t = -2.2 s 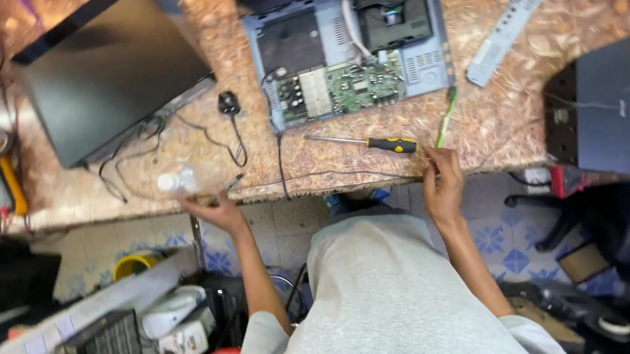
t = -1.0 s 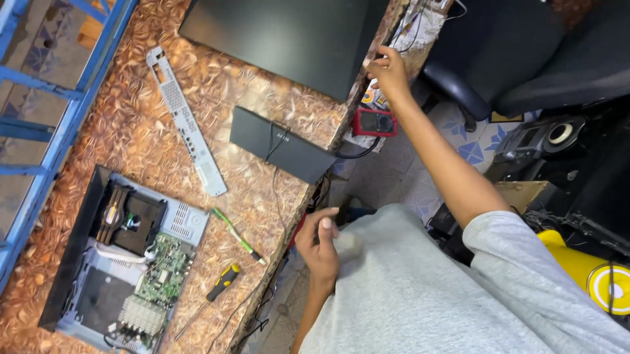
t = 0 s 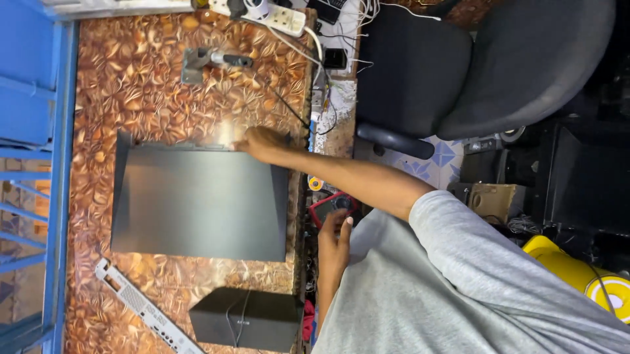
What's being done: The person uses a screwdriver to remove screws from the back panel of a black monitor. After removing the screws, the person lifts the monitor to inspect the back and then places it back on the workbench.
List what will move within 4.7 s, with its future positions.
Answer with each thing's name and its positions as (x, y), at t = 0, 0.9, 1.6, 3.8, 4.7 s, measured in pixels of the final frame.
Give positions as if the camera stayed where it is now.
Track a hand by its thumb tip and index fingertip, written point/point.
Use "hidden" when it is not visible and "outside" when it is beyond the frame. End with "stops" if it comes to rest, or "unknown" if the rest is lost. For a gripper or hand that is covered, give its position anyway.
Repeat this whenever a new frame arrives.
black metal cover panel: (200, 200) (452, 57) (446, 87) hidden hidden
black monitor-like device with scratched casing: (593, 182) (593, 182) (593, 182) (361, 195) (231, 235)
left hand: (349, 217)/(346, 209) (490, 179)/(474, 173) (465, 144)/(449, 137) (376, 317)/(371, 281) (292, 340)/(281, 324)
right hand: (234, 150)/(251, 150) (527, 85)/(520, 100) (465, 116)/(476, 112) (478, 268)/(459, 234) (270, 207)/(276, 191)

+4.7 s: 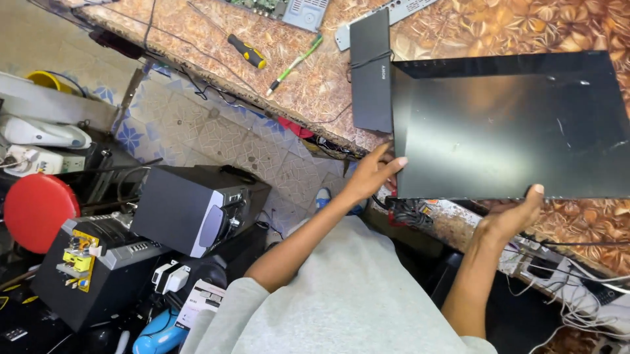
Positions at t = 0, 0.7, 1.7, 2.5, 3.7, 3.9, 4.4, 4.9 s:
black monitor-like device with scratched casing: (507, 128) (479, 148) (439, 180) stops
yellow and black screwdriver: (236, 42) (235, 43) (394, 277) (398, 268) stops
left hand: (403, 160)/(392, 139) (251, 70)/(250, 51) (388, 275)/(398, 267) (400, 205)/(395, 206) (392, 197)/(393, 196) stops
right hand: (538, 190)/(531, 192) (506, 177)/(475, 203) (408, 303)/(413, 290) (405, 296)/(408, 289) (396, 297)/(420, 296) (406, 298)/(412, 289) (415, 304)/(413, 287) (398, 301)/(420, 291)

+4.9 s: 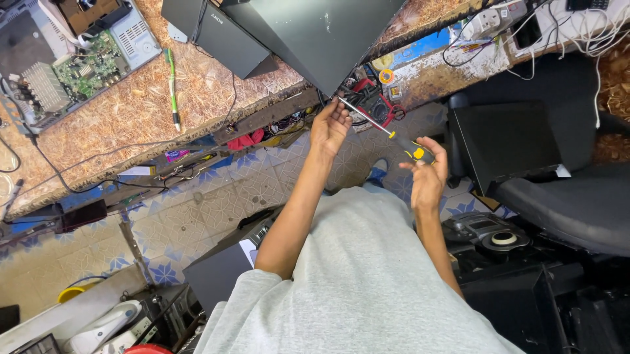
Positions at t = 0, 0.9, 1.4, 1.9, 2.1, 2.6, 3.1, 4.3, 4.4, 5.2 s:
yellow and black screwdriver: (396, 138) (390, 142) (392, 143) (394, 139) (396, 138) (393, 139) (392, 143) (408, 125) stops
left hand: (337, 101)/(339, 98) (336, 100)/(337, 101) (337, 99)/(337, 100) (333, 99)/(340, 93) (334, 101)/(342, 94) (337, 97)/(337, 100) (334, 98)/(340, 93) (321, 110)/(333, 108) (322, 109)/(333, 105) (351, 105)/(367, 110)
right hand: (419, 162)/(428, 138) (427, 152)/(421, 142) (421, 158)/(422, 146) (431, 156)/(421, 145) (421, 160)/(428, 141) (418, 161)/(425, 144) (427, 155)/(417, 147) (436, 145)/(437, 137) (437, 144)/(438, 136) (438, 140)/(443, 129)

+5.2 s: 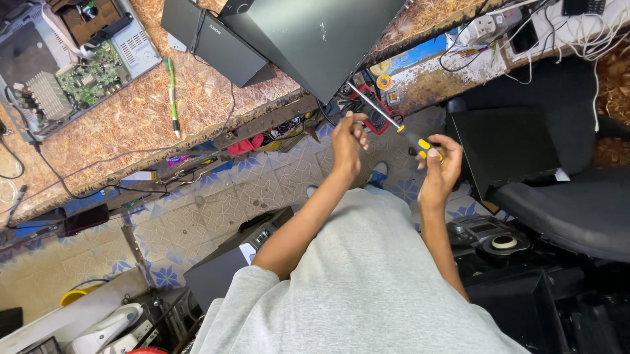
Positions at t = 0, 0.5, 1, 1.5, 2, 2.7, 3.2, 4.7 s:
yellow and black screwdriver: (404, 132) (406, 128) (406, 127) (411, 123) (409, 125) (410, 125) (409, 128) (437, 133)
left hand: (349, 114)/(364, 118) (387, 109)/(386, 118) (380, 108)/(390, 108) (381, 106)/(391, 104) (381, 102)/(383, 109) (377, 102)/(381, 106) (372, 100)/(377, 104) (364, 94)/(372, 88)
right hand: (434, 149)/(440, 138) (426, 153)/(443, 134) (433, 154)/(439, 141) (455, 144)/(440, 135) (447, 148)/(446, 129) (453, 146)/(449, 132) (437, 152)/(441, 134) (473, 154)/(475, 141)

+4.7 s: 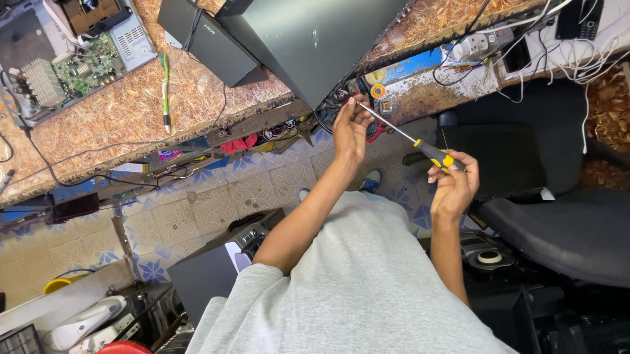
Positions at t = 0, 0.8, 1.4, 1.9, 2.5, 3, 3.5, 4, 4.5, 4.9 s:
yellow and black screwdriver: (419, 145) (458, 77) (455, 67) (455, 67) (455, 70) (453, 72) (451, 74) (449, 73) (445, 65) (452, 71)
left hand: (351, 102)/(360, 96) (406, 29)/(406, 24) (398, 25)/(400, 20) (396, 29)/(399, 22) (391, 33)/(394, 26) (390, 33)/(393, 28) (391, 33)/(393, 29) (389, 32)/(391, 29) (391, 21)/(388, 24) (392, 27)/(397, 24)
right hand: (452, 167)/(454, 155) (489, 97)/(486, 88) (489, 88)/(487, 78) (476, 85)/(491, 72) (479, 95)/(487, 75) (492, 88)/(490, 73) (493, 90)/(487, 77) (496, 92)/(482, 80) (480, 93)/(482, 77) (483, 90)/(488, 74)

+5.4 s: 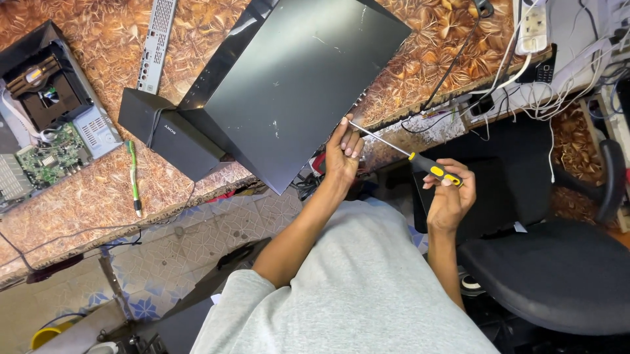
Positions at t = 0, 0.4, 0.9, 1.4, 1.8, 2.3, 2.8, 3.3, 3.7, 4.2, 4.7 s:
yellow and black screwdriver: (414, 158) (449, 139) (446, 116) (450, 112) (454, 110) (448, 112) (452, 110) stops
left hand: (345, 122)/(352, 114) (360, 120)/(368, 117) (400, 67)/(408, 61) (403, 67)/(407, 58) (403, 66)/(407, 58) (399, 68)/(406, 59) (394, 65)/(402, 58) stops
right hand: (444, 180)/(446, 169) (480, 165)/(482, 157) (481, 136)/(480, 129) (485, 129)/(482, 123) (492, 127)/(486, 121) (490, 129)/(481, 120) (482, 133)/(487, 121) (506, 123)/(492, 112) (492, 125)/(485, 116) (481, 124)/(495, 110) (499, 122)/(489, 113)

